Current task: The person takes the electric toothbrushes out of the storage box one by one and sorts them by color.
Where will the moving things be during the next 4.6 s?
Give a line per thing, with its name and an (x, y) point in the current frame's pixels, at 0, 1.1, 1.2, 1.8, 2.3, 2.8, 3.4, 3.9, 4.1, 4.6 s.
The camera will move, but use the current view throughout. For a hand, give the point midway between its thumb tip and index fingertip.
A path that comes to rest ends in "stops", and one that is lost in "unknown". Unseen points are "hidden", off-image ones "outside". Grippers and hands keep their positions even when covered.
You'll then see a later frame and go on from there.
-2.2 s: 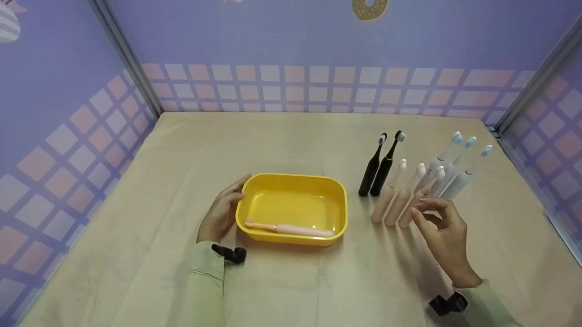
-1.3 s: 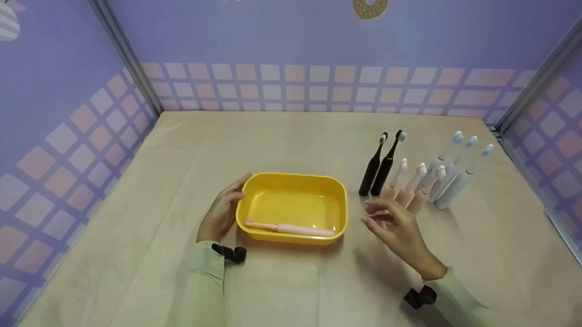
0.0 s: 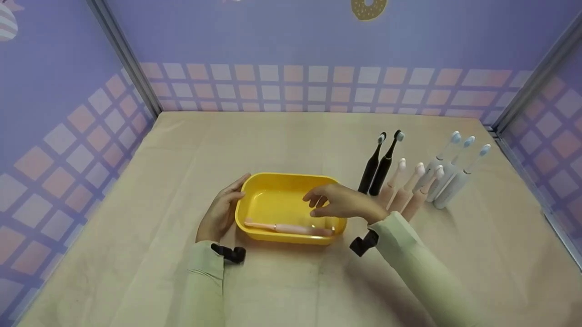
right hand: (304, 204) (296, 215) (296, 216) (295, 222) (294, 224) (296, 226) (298, 227) (298, 225) (298, 223) (296, 219)

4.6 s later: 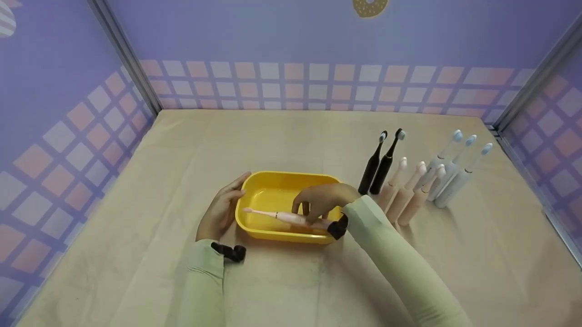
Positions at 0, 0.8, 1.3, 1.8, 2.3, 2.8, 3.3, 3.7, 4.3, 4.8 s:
pink electric toothbrush: (291, 218) (295, 210) (302, 208) (312, 205) (327, 200) (345, 202) (368, 205) (387, 208) (412, 207) (424, 206)
right hand: (297, 217) (300, 211) (307, 207) (316, 205) (328, 202) (345, 206) (370, 210) (387, 210) (408, 211) (420, 210)

